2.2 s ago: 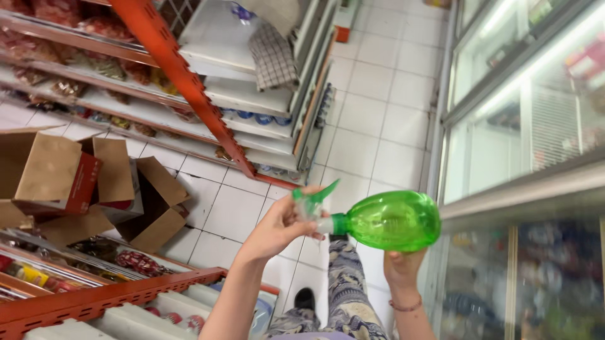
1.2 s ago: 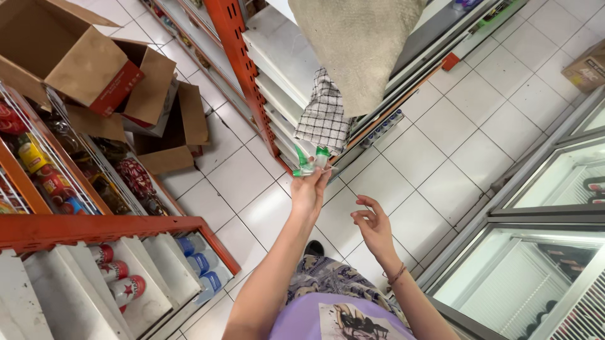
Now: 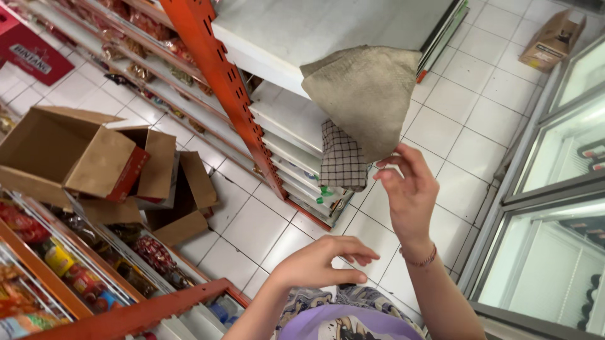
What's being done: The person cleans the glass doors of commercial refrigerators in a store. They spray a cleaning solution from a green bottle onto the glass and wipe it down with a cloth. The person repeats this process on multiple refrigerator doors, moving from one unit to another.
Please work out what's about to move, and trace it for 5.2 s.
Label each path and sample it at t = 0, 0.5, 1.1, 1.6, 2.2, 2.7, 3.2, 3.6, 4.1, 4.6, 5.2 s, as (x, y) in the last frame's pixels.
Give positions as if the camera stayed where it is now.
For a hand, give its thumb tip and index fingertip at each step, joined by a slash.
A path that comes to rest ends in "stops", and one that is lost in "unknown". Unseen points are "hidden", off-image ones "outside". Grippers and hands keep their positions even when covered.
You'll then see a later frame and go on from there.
plain gray-brown cloth: (364, 94) (415, 223) outside outside hidden hidden hidden hidden hidden hidden hidden
left hand: (360, 278)/(373, 257) (336, 246)/(352, 225) outside outside unknown
right hand: (384, 171)/(393, 147) (460, 281)/(448, 258) outside outside unknown

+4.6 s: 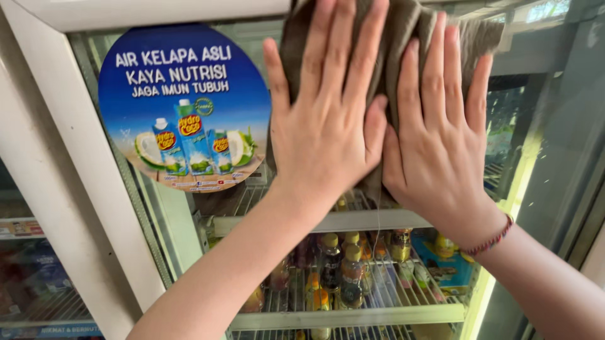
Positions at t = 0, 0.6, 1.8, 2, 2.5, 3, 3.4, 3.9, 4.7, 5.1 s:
plain gray-brown cloth: (388, 85) (375, 33) (409, 26) (366, 37) (186, 87) (229, 253) (267, 245) (298, 219) (424, 199) outside
left hand: (377, 98)/(373, 13) (365, 42)/outside (403, 46)/outside (354, 67)/outside (185, 109)/(149, 21) (222, 285)/(208, 241) (265, 265)/(252, 228) (283, 242)/(283, 206) (412, 211)/(418, 167) outside
right hand: (389, 115)/(416, 46) (376, 55)/outside (395, 68)/outside (355, 76)/(385, 1) (189, 125)/(187, 49) (232, 295)/(231, 250) (272, 272)/(273, 236) (296, 249)/(307, 214) (415, 220)/(436, 181) outside

